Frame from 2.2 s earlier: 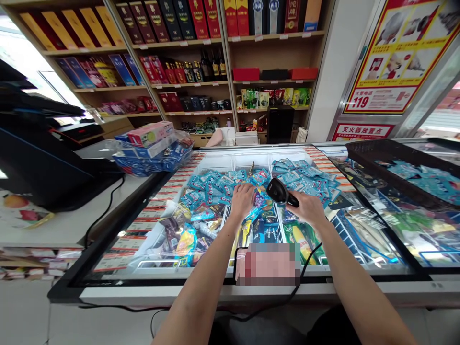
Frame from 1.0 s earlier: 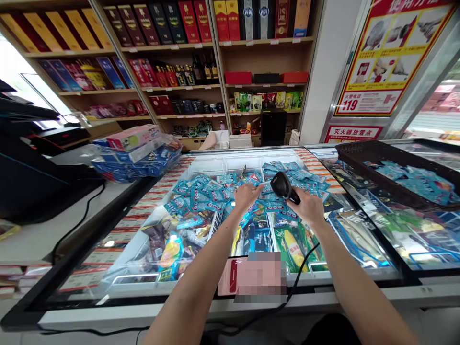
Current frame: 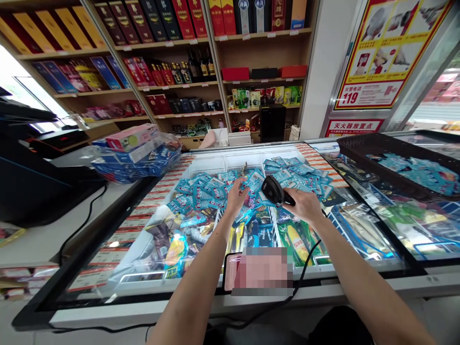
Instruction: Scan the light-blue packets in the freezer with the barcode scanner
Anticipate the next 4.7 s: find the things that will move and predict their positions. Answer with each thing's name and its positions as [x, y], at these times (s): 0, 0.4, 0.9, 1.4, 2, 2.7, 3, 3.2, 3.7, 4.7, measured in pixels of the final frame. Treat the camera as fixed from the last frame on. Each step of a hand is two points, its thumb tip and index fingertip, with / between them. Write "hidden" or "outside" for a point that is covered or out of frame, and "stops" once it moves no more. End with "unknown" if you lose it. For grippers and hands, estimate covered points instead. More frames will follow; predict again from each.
black barcode scanner: [275, 191] [273, 192] [274, 193] [272, 194] [275, 192] [275, 192] [276, 189] [276, 188] [278, 188] [269, 202]
light-blue packet: hidden hidden hidden hidden hidden hidden hidden [263, 193] [258, 189] [251, 180]
left hand: [249, 188]/[247, 181] [250, 188]/[249, 181] [250, 188]/[249, 181] [250, 188]/[250, 181] [242, 187]/[241, 178] [255, 191]/[258, 189] [264, 195]/[265, 185] [267, 198]/[266, 186] [258, 192]/[253, 184] [248, 185]/[242, 183]
right hand: [284, 202]/[283, 191] [283, 202]/[282, 192] [283, 203]/[283, 192] [281, 204]/[282, 193] [283, 203]/[283, 192] [283, 203]/[283, 192] [282, 202]/[284, 185] [283, 200]/[284, 187] [284, 200]/[286, 188] [279, 210]/[277, 200]

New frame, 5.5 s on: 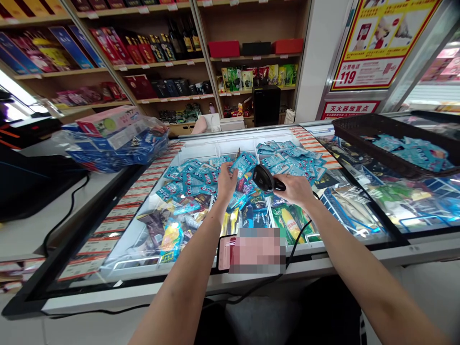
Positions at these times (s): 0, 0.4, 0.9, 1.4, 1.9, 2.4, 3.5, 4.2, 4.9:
black barcode scanner: [266, 179] [272, 172] [277, 168] [275, 170] [273, 171] [266, 179] [264, 178] [264, 177] [257, 169]
light-blue packet: hidden hidden [262, 183] [261, 183] [257, 182] [248, 168] [248, 167] [248, 167] [242, 164]
left hand: [237, 170]/[232, 164] [241, 172]/[238, 163] [249, 176]/[250, 175] [262, 190]/[261, 175] [262, 192]/[259, 174] [248, 174]/[241, 162] [246, 173]/[244, 161] [246, 173]/[244, 162] [241, 171]/[238, 159]
right hand: [275, 189]/[274, 179] [279, 183]/[281, 173] [282, 179]/[285, 170] [281, 181]/[284, 172] [280, 182]/[281, 172] [276, 188]/[275, 178] [273, 189]/[274, 177] [271, 188]/[272, 176] [267, 179]/[265, 166]

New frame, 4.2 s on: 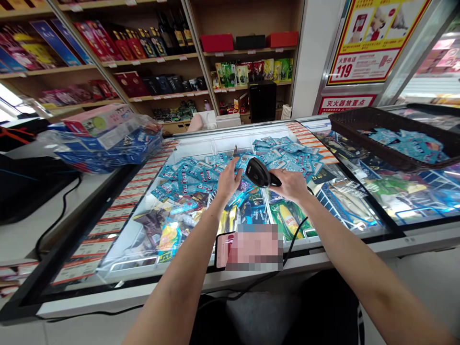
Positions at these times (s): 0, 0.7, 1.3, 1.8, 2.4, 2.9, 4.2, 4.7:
black barcode scanner: [260, 173] [253, 166] [255, 171] [256, 172] [264, 165] [265, 165] [261, 170] [257, 174]
light-blue packet: [244, 164] [238, 161] [239, 162] [240, 162] [228, 163] hidden hidden hidden
light-blue packet: hidden hidden hidden hidden hidden [248, 175] [239, 161] [241, 162]
left hand: [242, 170]/[239, 159] [237, 168]/[234, 156] [236, 168]/[235, 155] [236, 168]/[234, 157] [228, 167]/[221, 156] [236, 170]/[239, 170] [234, 165]/[231, 160] [236, 166]/[233, 160]
right hand: [268, 185]/[268, 173] [263, 175]/[261, 163] [265, 181]/[263, 169] [265, 182]/[265, 172] [271, 176]/[273, 166] [272, 176]/[274, 166] [271, 179]/[271, 169] [267, 184]/[266, 172]

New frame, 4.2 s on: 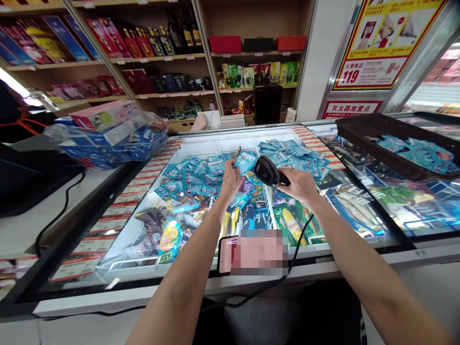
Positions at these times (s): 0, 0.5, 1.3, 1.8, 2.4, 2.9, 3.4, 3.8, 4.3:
black barcode scanner: [268, 172] [264, 177] [264, 176] [264, 176] [277, 162] [279, 161] [278, 163] [277, 164] [274, 167]
left hand: [241, 167]/[237, 161] [242, 168]/[239, 161] [242, 167]/[239, 161] [241, 167]/[239, 161] [244, 170]/[244, 160] [258, 179]/[262, 168] [257, 177]/[257, 178] [256, 177]/[257, 167] [245, 170]/[242, 162]
right hand: [278, 183]/[278, 172] [273, 187]/[273, 175] [273, 186]/[274, 175] [273, 187]/[274, 175] [283, 174]/[287, 163] [285, 174]/[288, 164] [284, 175]/[287, 166] [283, 175]/[286, 166] [281, 178]/[282, 168]

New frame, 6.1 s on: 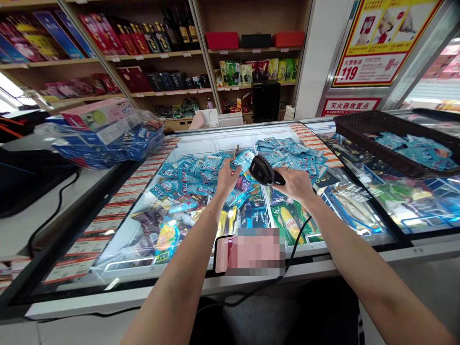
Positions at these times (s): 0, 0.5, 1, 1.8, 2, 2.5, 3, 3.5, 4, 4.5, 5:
black barcode scanner: [264, 172] [269, 167] [277, 163] [287, 157] [290, 156] [287, 160] [282, 162] [271, 171] [269, 173] [269, 174] [273, 169]
light-blue packet: [244, 161] [244, 160] [230, 164] hidden hidden hidden hidden hidden hidden hidden hidden
light-blue packet: hidden hidden hidden hidden hidden [275, 181] [257, 171] [248, 167] stops
left hand: [241, 168]/[236, 161] [240, 167]/[235, 161] [245, 170]/[246, 171] [271, 182]/[267, 179] [288, 188]/[277, 180] [283, 193]/[273, 180] [255, 179]/[249, 170] [248, 174]/[243, 168] [247, 174]/[244, 166] [247, 174]/[244, 167] [245, 172]/[240, 164]
right hand: [272, 183]/[274, 171] [276, 178]/[278, 168] [282, 174]/[285, 165] [290, 169]/[297, 162] [293, 168]/[300, 161] [290, 171]/[296, 164] [286, 174]/[291, 165] [280, 182]/[280, 171] [278, 185]/[277, 173] [278, 185]/[278, 174] [281, 181]/[283, 171]

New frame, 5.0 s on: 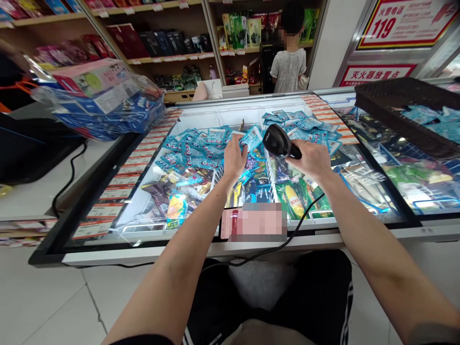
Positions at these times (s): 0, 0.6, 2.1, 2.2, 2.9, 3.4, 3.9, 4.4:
black barcode scanner: [279, 142] [287, 138] [291, 136] [291, 136] [277, 147] stops
light-blue packet: [252, 138] [239, 139] hidden hidden hidden hidden hidden hidden
left hand: [248, 145]/[243, 136] [252, 149]/[255, 146] [262, 149]/[262, 144] [263, 149]/[262, 142] [254, 146]/[250, 134] [251, 145]/[249, 132] stops
right hand: [287, 156]/[289, 145] [292, 151]/[297, 143] [295, 148]/[300, 142] [294, 149]/[300, 142] [285, 160]/[285, 149] stops

